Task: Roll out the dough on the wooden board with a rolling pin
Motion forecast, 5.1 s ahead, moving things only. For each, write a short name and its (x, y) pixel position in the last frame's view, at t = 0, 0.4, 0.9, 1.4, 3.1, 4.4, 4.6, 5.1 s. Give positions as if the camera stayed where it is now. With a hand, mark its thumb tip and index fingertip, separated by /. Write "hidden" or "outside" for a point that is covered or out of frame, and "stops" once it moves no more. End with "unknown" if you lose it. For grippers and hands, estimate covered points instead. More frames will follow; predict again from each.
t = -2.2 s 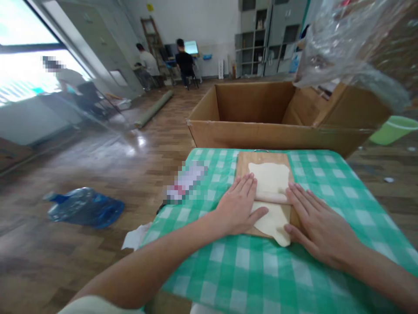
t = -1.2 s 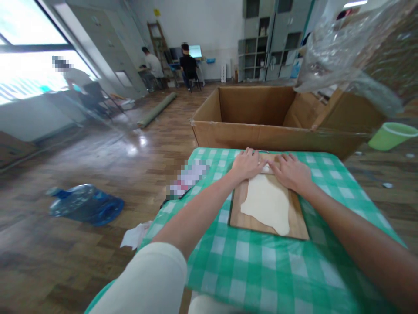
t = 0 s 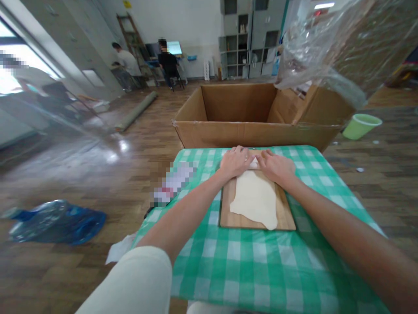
wooden rolling pin: (254, 166) (249, 163) (248, 165) (249, 171) (256, 159) (278, 186) (296, 180) (286, 150)
sheet of pale dough: (255, 195) (255, 195) (255, 195) (255, 195) (255, 195) (256, 188) (255, 183) (259, 188)
left hand: (254, 157)/(251, 155) (193, 181)/(183, 162) (185, 172)/(174, 163) (239, 170)/(236, 160) unknown
right hand: (258, 156)/(263, 157) (261, 158)/(264, 157) (261, 159)/(264, 159) (260, 167)/(263, 158) (260, 144)/(265, 149) (289, 207)/(290, 207) (294, 207)/(299, 212) (272, 187)/(277, 185)

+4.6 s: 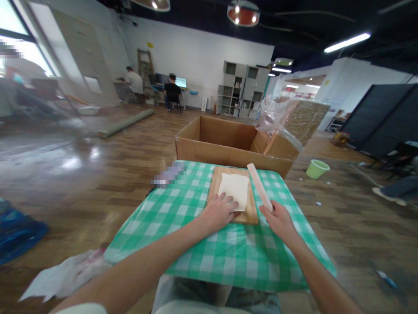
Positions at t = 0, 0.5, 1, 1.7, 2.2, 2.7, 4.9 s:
wooden rolling pin: (261, 188) (253, 164) (272, 146) (231, 191) (233, 183) (231, 175) (233, 172)
sheet of pale dough: (234, 191) (236, 190) (240, 186) (235, 199) stops
left hand: (237, 214)/(237, 207) (242, 177)/(237, 180) (241, 164)/(239, 171) (237, 217)/(239, 214) (231, 176)/(226, 168) (228, 159)/(225, 161) (230, 162)/(225, 163)
right hand: (259, 207)/(262, 213) (243, 185)/(247, 187) (255, 168)/(267, 184) (242, 195)/(248, 194) (238, 176)/(241, 173) (239, 166)/(237, 163) unknown

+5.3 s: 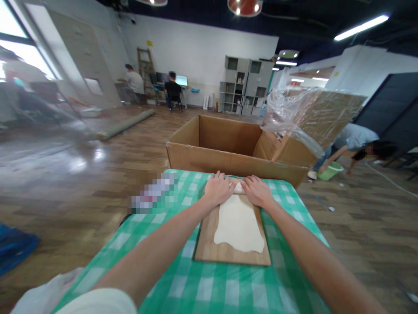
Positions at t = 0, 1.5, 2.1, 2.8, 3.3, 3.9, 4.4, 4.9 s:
wooden rolling pin: (238, 190) (236, 185) (235, 201) (232, 183) (232, 180) (233, 193) (234, 196) (238, 184)
left hand: (236, 182)/(228, 181) (238, 176)/(234, 172) (236, 213)/(230, 192) (228, 176)/(227, 173) (228, 174)/(227, 175) (234, 192)/(228, 179) (233, 203)/(228, 184) (236, 175)/(232, 170)

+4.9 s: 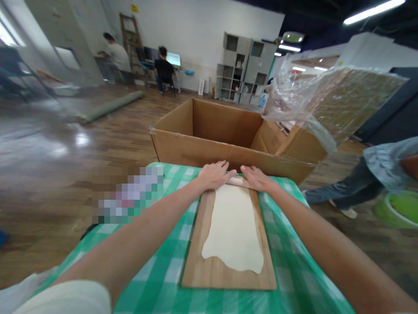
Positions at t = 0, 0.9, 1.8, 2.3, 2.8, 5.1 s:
wooden rolling pin: (236, 181) (238, 205) (233, 176) (233, 174) (233, 175) (235, 185)
left hand: (235, 171)/(230, 164) (234, 233)/(227, 198) unknown
right hand: (242, 172)/(239, 169) (243, 221)/(251, 193) (237, 171)/(239, 173) (237, 170)/(241, 175) (239, 172)/(239, 174) (242, 179)/(244, 179)

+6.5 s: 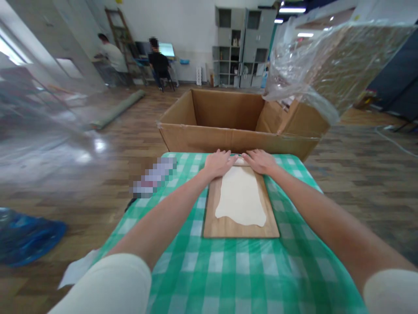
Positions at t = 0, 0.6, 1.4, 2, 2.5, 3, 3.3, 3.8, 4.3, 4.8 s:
wooden rolling pin: (239, 163) (242, 182) (240, 162) (243, 181) (241, 189) (239, 169) (239, 168) (242, 187) (244, 206) (242, 184)
left hand: (237, 156)/(231, 155) (238, 203)/(230, 179) (237, 156)/(237, 154) (241, 196)/(236, 173) (234, 170)/(232, 168) (239, 161)/(233, 154) (240, 157)/(233, 148) (244, 193)/(233, 173) (243, 219)/(232, 194) (243, 172)/(231, 158)
right hand: (243, 156)/(245, 154) (250, 199)/(253, 175) (245, 155)/(247, 149) (249, 190)/(251, 170) (261, 180)/(253, 173) (244, 159)/(251, 151) (243, 154)/(247, 149) (249, 183)/(253, 171) (255, 227)/(258, 198) (247, 179)/(248, 169)

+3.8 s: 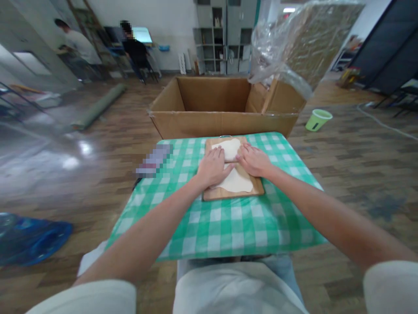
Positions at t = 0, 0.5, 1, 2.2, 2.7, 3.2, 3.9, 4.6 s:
wooden rolling pin: (231, 160) (233, 173) (231, 159) (241, 181) (233, 177) (243, 182) (237, 193) (254, 164)
left hand: (233, 164)/(223, 150) (233, 182)/(222, 165) (231, 148)/(220, 138) (237, 199)/(234, 176) (230, 171)/(226, 161) (230, 184)/(226, 170) (222, 185)/(224, 181) (227, 152)/(222, 148)
right hand: (237, 155)/(240, 147) (243, 186)/(245, 166) (235, 152)/(236, 146) (251, 187)/(249, 175) (233, 170)/(231, 160) (234, 185)/(233, 169) (249, 196)/(234, 187) (264, 174)/(261, 166)

